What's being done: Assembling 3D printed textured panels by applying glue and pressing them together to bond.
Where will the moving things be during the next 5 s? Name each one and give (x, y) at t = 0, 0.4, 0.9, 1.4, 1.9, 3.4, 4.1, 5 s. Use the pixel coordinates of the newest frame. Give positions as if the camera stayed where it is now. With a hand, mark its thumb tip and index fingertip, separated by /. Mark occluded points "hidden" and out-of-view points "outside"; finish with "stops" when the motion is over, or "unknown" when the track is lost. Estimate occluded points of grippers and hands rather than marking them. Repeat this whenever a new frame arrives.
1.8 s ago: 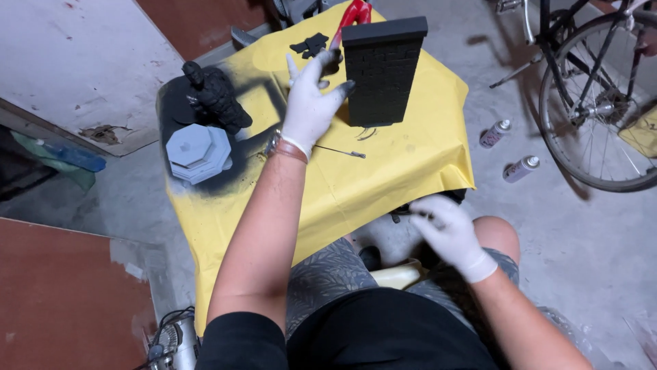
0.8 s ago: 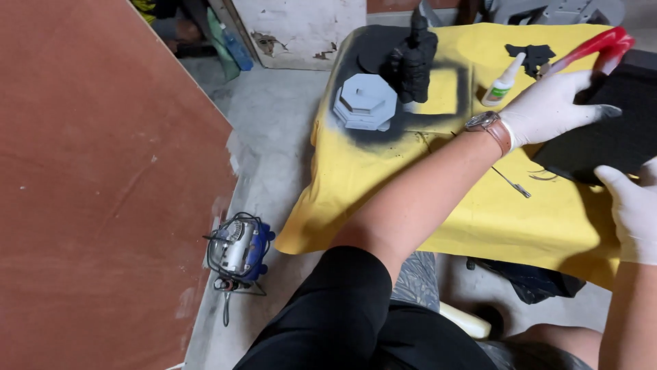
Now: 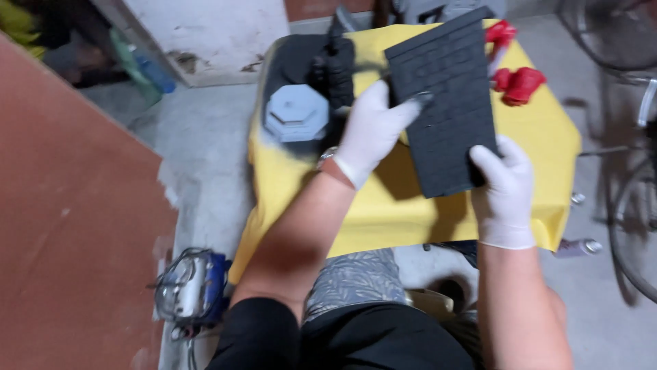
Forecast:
black brick-textured panel: (447, 106) (448, 118) (444, 121) (450, 123) (425, 144) (421, 150) (422, 151) (429, 171)
left hand: (427, 95)/(426, 80) (438, 107)/(430, 91) (435, 109)/(434, 95) (456, 116)/(436, 82) (438, 74)/(446, 49) (431, 84)/(449, 66) (429, 81)/(445, 62) (384, 136)/(383, 93)
right hand: (474, 148)/(476, 138) (475, 161)/(482, 151) (463, 164)/(471, 152) (462, 169)/(468, 152) (448, 186)/(445, 170) (448, 191)/(446, 181) (449, 190)/(447, 180) (476, 178)/(511, 156)

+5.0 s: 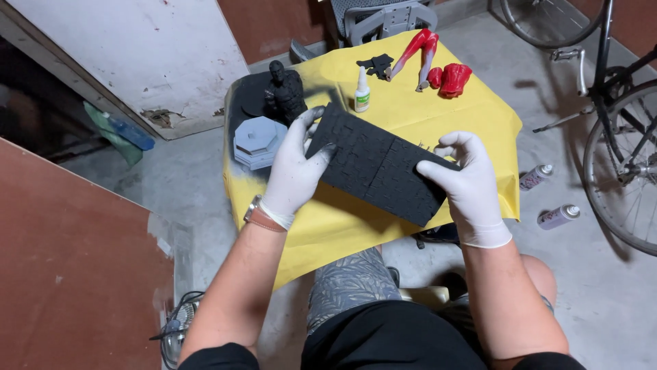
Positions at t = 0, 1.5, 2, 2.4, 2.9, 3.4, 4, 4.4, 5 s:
black brick-textured panel: (378, 166) (407, 206) (401, 206) (402, 205) (402, 204) (402, 205) (405, 206) (404, 202) (418, 177)
left hand: (330, 144)/(323, 108) (360, 206)/(334, 164) (356, 206)/(330, 165) (357, 202)/(334, 162) (356, 203)/(333, 163) (358, 206)/(332, 164) (360, 204)/(334, 164) (362, 196)/(338, 151) (386, 164)/(382, 111)
right hand: (422, 165)/(447, 140) (462, 189)/(465, 164) (438, 194)/(453, 177) (443, 193)/(457, 177) (440, 192)/(453, 174) (443, 193)/(455, 176) (445, 194)/(458, 178) (446, 194)/(461, 179) (488, 193)/(488, 181)

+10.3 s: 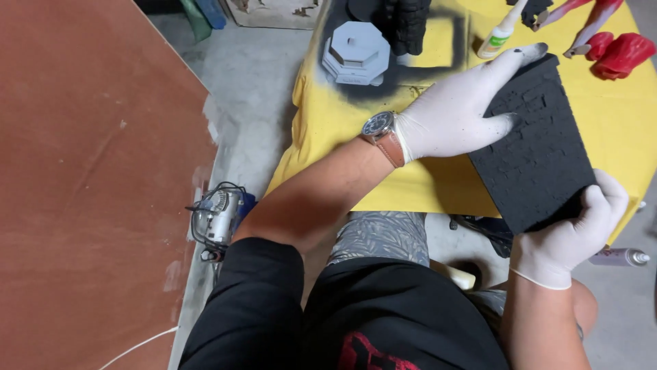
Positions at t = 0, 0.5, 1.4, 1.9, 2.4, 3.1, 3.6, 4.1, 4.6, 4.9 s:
black brick-textured panel: (534, 147) (540, 125) (563, 86) (542, 92) (526, 74) (518, 75) (515, 89) (509, 86) stops
left hand: (505, 120)/(540, 50) (511, 98)/(545, 26) (557, 43)/outside (569, 37)/outside (487, 40)/outside (485, 116)/(481, 100) (483, 126)/(476, 114) (482, 123)/(474, 113) stops
right hand: (588, 191)/(590, 182) (607, 172)/(607, 161) (575, 155)/(591, 127) (535, 160)/(548, 136) (522, 137)/(541, 116) (580, 66)/(607, 21) (551, 57)/(559, 45) (540, 50)/(549, 50) (536, 45)/(549, 54) (534, 47)/(549, 58)

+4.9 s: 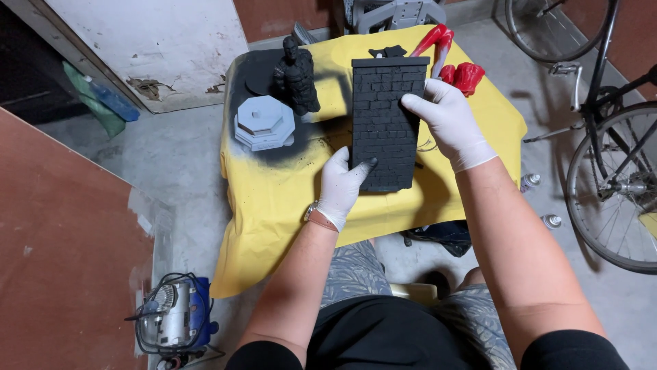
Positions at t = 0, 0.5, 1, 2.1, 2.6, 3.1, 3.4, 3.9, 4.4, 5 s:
right hand: (388, 96)/(401, 102) (386, 96)/(402, 103) (385, 96)/(400, 102) (387, 94)/(404, 101) (386, 97)/(402, 103) (385, 97)/(401, 102) (405, 102)/(399, 90) (408, 105)/(402, 91) stops

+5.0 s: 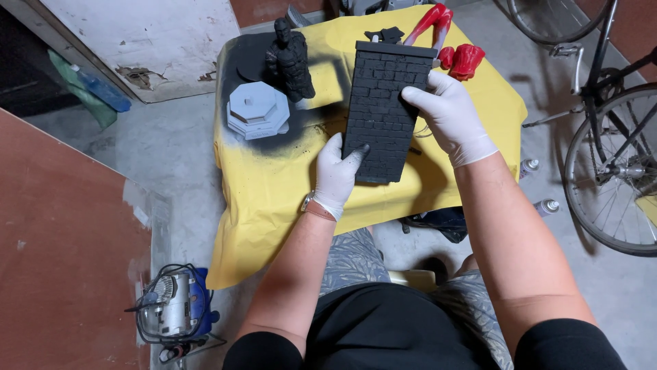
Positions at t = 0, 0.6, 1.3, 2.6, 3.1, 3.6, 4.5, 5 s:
black brick-textured panel: (384, 113) (385, 114) (387, 114) (386, 114) (395, 112) (398, 116) (403, 115) (412, 112)
left hand: (367, 144)/(364, 132) (368, 145)/(364, 134) (369, 146)/(366, 135) (369, 146)/(365, 134) (375, 149)/(370, 142) (378, 152)/(373, 140) (379, 151)/(373, 145) (387, 156)/(369, 161)
right hand: (405, 93)/(399, 79) (405, 93)/(399, 80) (407, 94)/(401, 81) (404, 93)/(399, 81) (416, 104)/(410, 78) (420, 110)/(415, 90) (424, 109)/(419, 85) (434, 105)/(445, 71)

